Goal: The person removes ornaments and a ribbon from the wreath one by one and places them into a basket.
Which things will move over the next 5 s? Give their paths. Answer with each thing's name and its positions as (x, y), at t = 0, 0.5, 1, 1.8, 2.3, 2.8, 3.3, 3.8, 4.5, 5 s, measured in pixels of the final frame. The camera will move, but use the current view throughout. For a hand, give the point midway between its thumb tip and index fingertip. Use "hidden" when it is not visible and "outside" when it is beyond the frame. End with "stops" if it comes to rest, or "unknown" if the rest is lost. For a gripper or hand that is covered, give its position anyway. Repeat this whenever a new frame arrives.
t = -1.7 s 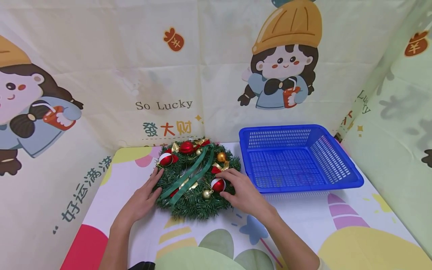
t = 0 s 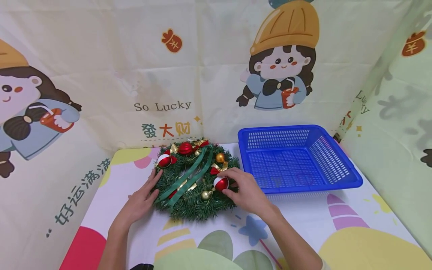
red and white ball ornament: (221, 184) (225, 181) (230, 178) (243, 172) (252, 169) (261, 168) (263, 173) (262, 176) (264, 180) (262, 181)
right hand: (219, 186) (223, 184) (229, 181) (244, 175) (253, 172) (263, 171) (264, 175) (262, 178) (264, 181) (264, 181)

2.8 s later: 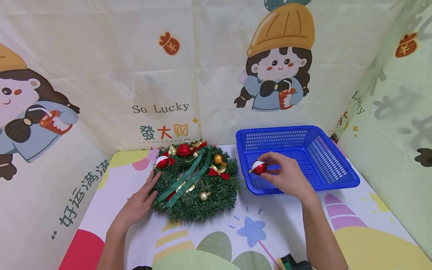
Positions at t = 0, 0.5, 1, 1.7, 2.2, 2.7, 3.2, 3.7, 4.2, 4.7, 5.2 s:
red and white ball ornament: (259, 168) (261, 173) (260, 176) (261, 180) (260, 182) stops
right hand: (260, 171) (262, 175) (260, 178) (261, 181) (262, 182) (260, 182) (261, 181) (260, 177) (253, 167) (235, 174) (218, 186)

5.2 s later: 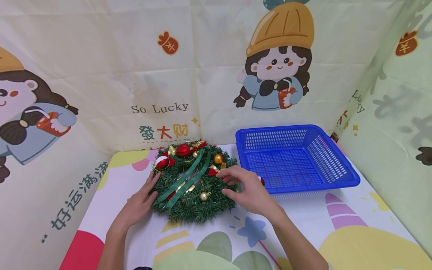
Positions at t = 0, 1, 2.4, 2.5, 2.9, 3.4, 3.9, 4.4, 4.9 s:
small pale gold ball ornament: (204, 197) (204, 197) (203, 198) (203, 198) (203, 198) (205, 196) (208, 193) (210, 189) (214, 185)
right hand: (218, 187) (205, 199) (202, 201) (202, 201) (203, 200) (203, 199) (207, 195) (209, 192) (214, 188)

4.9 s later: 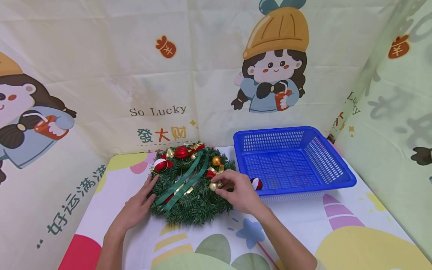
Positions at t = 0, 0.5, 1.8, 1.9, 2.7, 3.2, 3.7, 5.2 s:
small pale gold ball ornament: (213, 187) (220, 181) (248, 165) (250, 166) (255, 178) (254, 183) (253, 183) hidden
right hand: (212, 189) (220, 182) (249, 168) (251, 168) (255, 180) (255, 185) stops

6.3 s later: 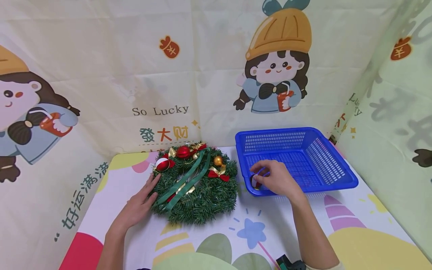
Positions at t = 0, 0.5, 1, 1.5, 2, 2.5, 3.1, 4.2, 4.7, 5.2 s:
right hand: (253, 176) (246, 172) (230, 172) (219, 164) (216, 161) (215, 161) (215, 162) (216, 160) (219, 161) (224, 161)

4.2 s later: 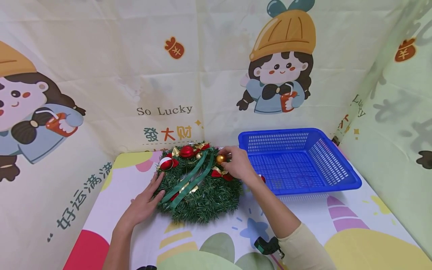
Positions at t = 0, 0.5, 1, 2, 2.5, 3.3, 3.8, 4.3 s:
orange-gold ball ornament: (220, 159) (223, 159) (228, 159) (241, 162) (251, 162) (262, 163) (268, 169) (271, 174)
right hand: (219, 160) (223, 160) (228, 161) (242, 163) (253, 163) (264, 164) (268, 170) (271, 177)

